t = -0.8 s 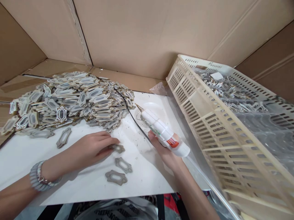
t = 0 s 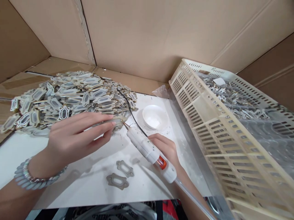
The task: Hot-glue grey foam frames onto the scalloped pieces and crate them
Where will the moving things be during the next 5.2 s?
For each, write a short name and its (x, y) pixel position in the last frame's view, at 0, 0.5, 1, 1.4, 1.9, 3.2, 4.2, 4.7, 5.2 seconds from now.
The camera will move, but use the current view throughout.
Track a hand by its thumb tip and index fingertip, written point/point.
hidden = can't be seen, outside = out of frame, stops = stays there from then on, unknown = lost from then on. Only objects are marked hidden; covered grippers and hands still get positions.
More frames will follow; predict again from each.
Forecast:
white hot glue gun: (149, 151) (149, 151) (149, 152) (149, 152) (149, 153) (164, 136) (176, 135) (155, 149) (153, 149)
scalloped piece with grey foam frame: (113, 122) (112, 122) (113, 122) (113, 122) (113, 122) (142, 146) (135, 144) (123, 135) (110, 124)
left hand: (111, 126)/(112, 127) (110, 127)/(113, 129) (112, 128)/(113, 128) (112, 127)/(113, 128) (111, 127)/(113, 128) (138, 152)/(133, 143) (134, 145)/(140, 134) unknown
right hand: (149, 147)/(143, 151) (149, 147)/(143, 150) (149, 147)/(144, 150) (150, 148)/(143, 152) (150, 149)/(143, 151) (143, 149)/(144, 139) (158, 146)/(151, 141) (141, 152)/(148, 157) (142, 152)/(150, 158)

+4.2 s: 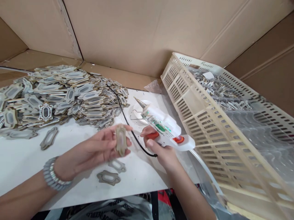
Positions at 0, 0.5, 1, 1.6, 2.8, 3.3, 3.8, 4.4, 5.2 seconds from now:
white hot glue gun: (163, 128) (144, 144) (142, 143) (142, 144) (151, 131) (149, 130) (151, 129) (152, 129) (137, 144)
scalloped piece with grey foam frame: (121, 140) (107, 131) (92, 121) (93, 121) (84, 109) (56, 61) hidden hidden hidden
scalloped piece with grey foam frame: (117, 165) (117, 165) (117, 165) (117, 165) (117, 165) (117, 165) (117, 165) (118, 161) (97, 122)
right hand: (145, 140)/(140, 136) (130, 147)/(137, 152) (131, 147)/(139, 152) (132, 145)/(141, 152) (138, 135)/(149, 143) (137, 134)/(147, 141) (139, 133)/(148, 140) (138, 132)/(148, 139) (137, 144)/(136, 149)

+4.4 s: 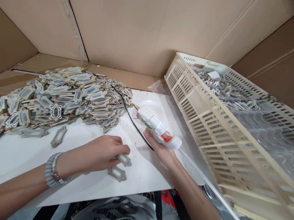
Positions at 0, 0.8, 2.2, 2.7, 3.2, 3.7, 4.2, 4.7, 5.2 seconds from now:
white hot glue gun: (157, 128) (141, 143) (151, 133) (152, 138) (154, 141) (148, 147) (145, 145) stops
scalloped piece with grey foam frame: (123, 159) (103, 121) (127, 139) (128, 149) (128, 155) (102, 118) (101, 120) stops
left hand: (117, 156)/(125, 157) (106, 124)/(106, 123) (125, 143)/(122, 135) (127, 135)/(131, 139) (124, 147)/(136, 148) (108, 123)/(105, 112) (107, 126)/(103, 115) stops
right hand: (143, 132)/(153, 139) (142, 144)/(141, 148) (132, 143)/(136, 139) (131, 151)/(132, 144) (131, 154)/(134, 145) (135, 148)/(137, 150) (136, 146)/(139, 151) stops

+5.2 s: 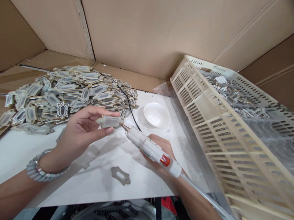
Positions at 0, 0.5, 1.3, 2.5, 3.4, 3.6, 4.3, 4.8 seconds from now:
white hot glue gun: (151, 149) (151, 149) (159, 138) (159, 133) (151, 146) (147, 146) (146, 146) (159, 138)
scalloped piece with grey foam frame: (110, 122) (108, 121) (97, 106) hidden hidden hidden hidden hidden
scalloped piece with grey foam frame: (121, 176) (121, 176) (121, 176) (120, 176) (110, 123) (110, 124) (108, 123) (131, 144)
left hand: (115, 129)/(111, 116) (114, 128)/(109, 115) (106, 108)/(94, 99) (109, 184)/(126, 173) (114, 124)/(113, 120) (114, 124)/(113, 119) (113, 124)/(112, 119) (132, 146)/(132, 140)
right hand: (143, 149)/(147, 156) (143, 148)/(146, 155) (147, 139)/(152, 146) (148, 136)/(157, 145) (145, 146)/(146, 151) (146, 148)/(144, 151) (146, 147)/(146, 151) (138, 148)/(145, 147)

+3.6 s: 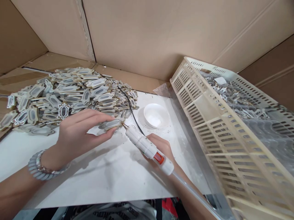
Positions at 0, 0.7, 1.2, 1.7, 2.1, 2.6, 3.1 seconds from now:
white hot glue gun: (147, 147) (146, 147) (159, 139) (157, 146) (160, 144) (149, 150) (148, 149)
scalloped piece with grey foam frame: (111, 125) (109, 124) (132, 145) (135, 152) (133, 154) (111, 123) (110, 124)
left hand: (115, 125)/(114, 121) (114, 125)/(112, 120) (133, 147)/(133, 141) (133, 135)/(138, 151) (130, 151)/(138, 146) (119, 129)/(114, 119) (120, 129)/(114, 118)
right hand: (146, 148)/(145, 152) (146, 148)/(146, 152) (139, 149)/(146, 148) (137, 155)/(146, 154) (138, 153)/(144, 149) (140, 152)/(144, 155) (141, 150)/(146, 156)

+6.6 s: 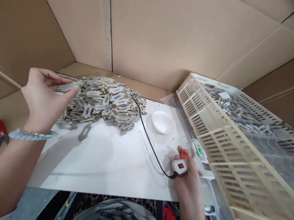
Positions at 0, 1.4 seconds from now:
white hot glue gun: (195, 159) (184, 155)
scalloped piece with grey foam frame: (68, 87) (55, 94)
left hand: (82, 89)/(60, 79) (65, 96)/(59, 95)
right hand: (187, 149)/(185, 151) (184, 170)/(178, 164)

